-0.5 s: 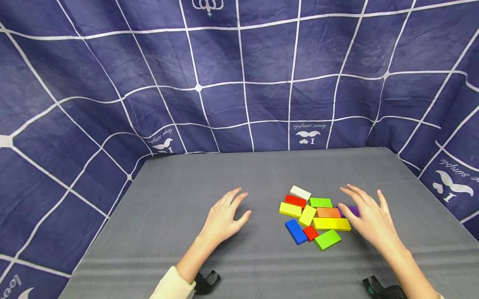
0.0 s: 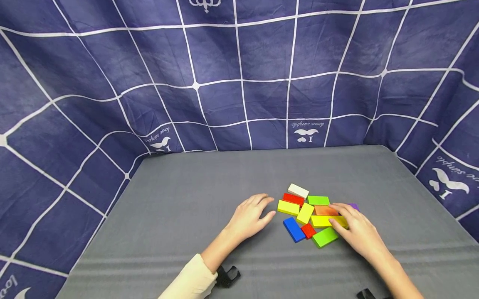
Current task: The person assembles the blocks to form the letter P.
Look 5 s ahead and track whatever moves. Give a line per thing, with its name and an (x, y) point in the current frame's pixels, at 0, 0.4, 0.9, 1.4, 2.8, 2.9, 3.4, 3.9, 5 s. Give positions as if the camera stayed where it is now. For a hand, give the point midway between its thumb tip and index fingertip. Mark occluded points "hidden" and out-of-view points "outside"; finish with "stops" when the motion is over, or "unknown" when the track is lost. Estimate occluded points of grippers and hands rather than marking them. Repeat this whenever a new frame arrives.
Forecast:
long yellow block: (329, 222) (328, 222) (330, 222) (329, 222) (289, 237) (281, 242) (259, 248) (259, 248) (262, 242)
short yellow block: (288, 208) (289, 209) (290, 209) (287, 213) (244, 218) (245, 218) (248, 218) (248, 218) (257, 213)
left hand: (272, 209) (286, 211) (289, 214) (284, 216) (243, 213) (244, 213) (245, 223) (259, 254) (267, 255)
right hand: (330, 216) (326, 224) (326, 225) (325, 227) (280, 231) (271, 235) (252, 241) (255, 218) (252, 212)

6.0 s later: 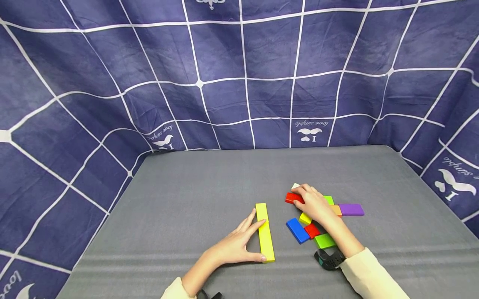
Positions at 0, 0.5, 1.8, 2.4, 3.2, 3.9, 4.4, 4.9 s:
red rectangular block: (295, 199) (275, 186) (260, 197) stops
white block: (299, 189) (299, 189) (299, 189) (297, 187) (266, 177) (260, 180) (260, 185) (260, 185)
right hand: (293, 198) (271, 186) (271, 186) (296, 188) (262, 175) (257, 177) (258, 182) (282, 185)

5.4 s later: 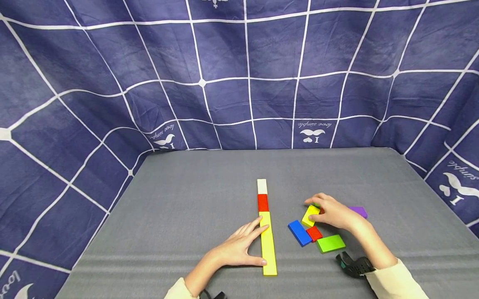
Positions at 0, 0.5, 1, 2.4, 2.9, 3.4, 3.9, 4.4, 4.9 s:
long yellow block: (269, 254) (269, 254) (269, 254) (269, 254) (269, 254) (269, 256) (270, 274) (271, 279) (271, 279)
short yellow block: (265, 222) (265, 222) (265, 222) (265, 222) (265, 222) (265, 223) (267, 238) (268, 243) (268, 243)
red rectangular block: (263, 203) (263, 203) (263, 203) (263, 203) (263, 203) (262, 204) (265, 216) (265, 220) (265, 220)
white block: (262, 186) (262, 186) (262, 186) (262, 186) (262, 186) (262, 188) (264, 198) stops
short yellow block: (311, 215) (310, 215) (289, 187) (261, 172) (260, 172) (261, 173) (262, 182) stops
right hand: (306, 212) (303, 218) (284, 188) (264, 177) (264, 178) (263, 179) (265, 189) stops

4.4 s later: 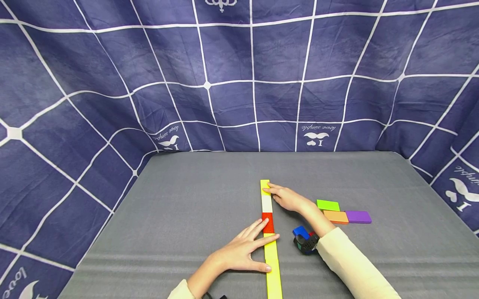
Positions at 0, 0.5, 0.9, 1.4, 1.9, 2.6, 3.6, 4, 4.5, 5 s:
lime green block: (328, 205) (328, 205) (327, 205) (326, 205) (314, 195) (285, 184) (279, 184) stops
orange block: (336, 218) (336, 218) (336, 218) (336, 218) (336, 218) (336, 218) (336, 218) (336, 218) (334, 216) (319, 202)
right hand: (267, 195) (269, 195) (299, 194) (321, 213) (309, 202) (281, 192) (290, 191) (322, 208) (334, 227) (320, 211)

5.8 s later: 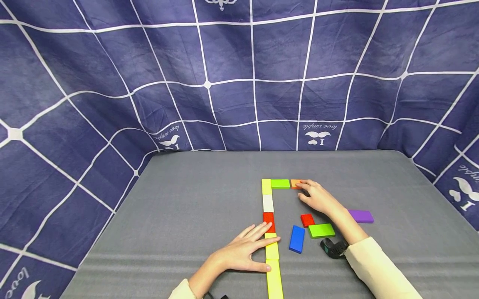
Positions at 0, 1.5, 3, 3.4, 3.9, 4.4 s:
purple block: (362, 217) (362, 217) (358, 220) (343, 210) (320, 197) (316, 199)
right hand: (297, 191) (296, 194) (357, 223) (341, 212) (318, 198) (315, 200)

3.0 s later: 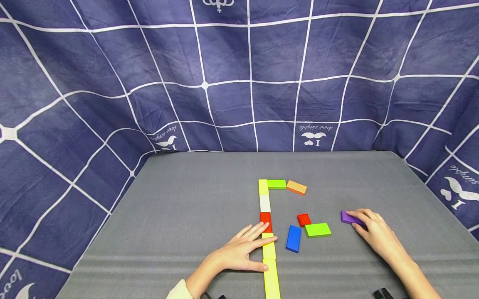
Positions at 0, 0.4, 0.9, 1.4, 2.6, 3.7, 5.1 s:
purple block: (353, 219) (339, 209) (316, 196) (312, 199) stops
small red square block: (304, 220) (304, 220) (304, 220) (304, 220) (304, 220) (305, 226) (281, 233)
blue block: (293, 238) (293, 238) (293, 238) (293, 238) (293, 238) (293, 238) (295, 254)
right hand: (353, 222) (337, 211) (315, 198) (312, 200) (319, 212) (299, 229) (275, 237)

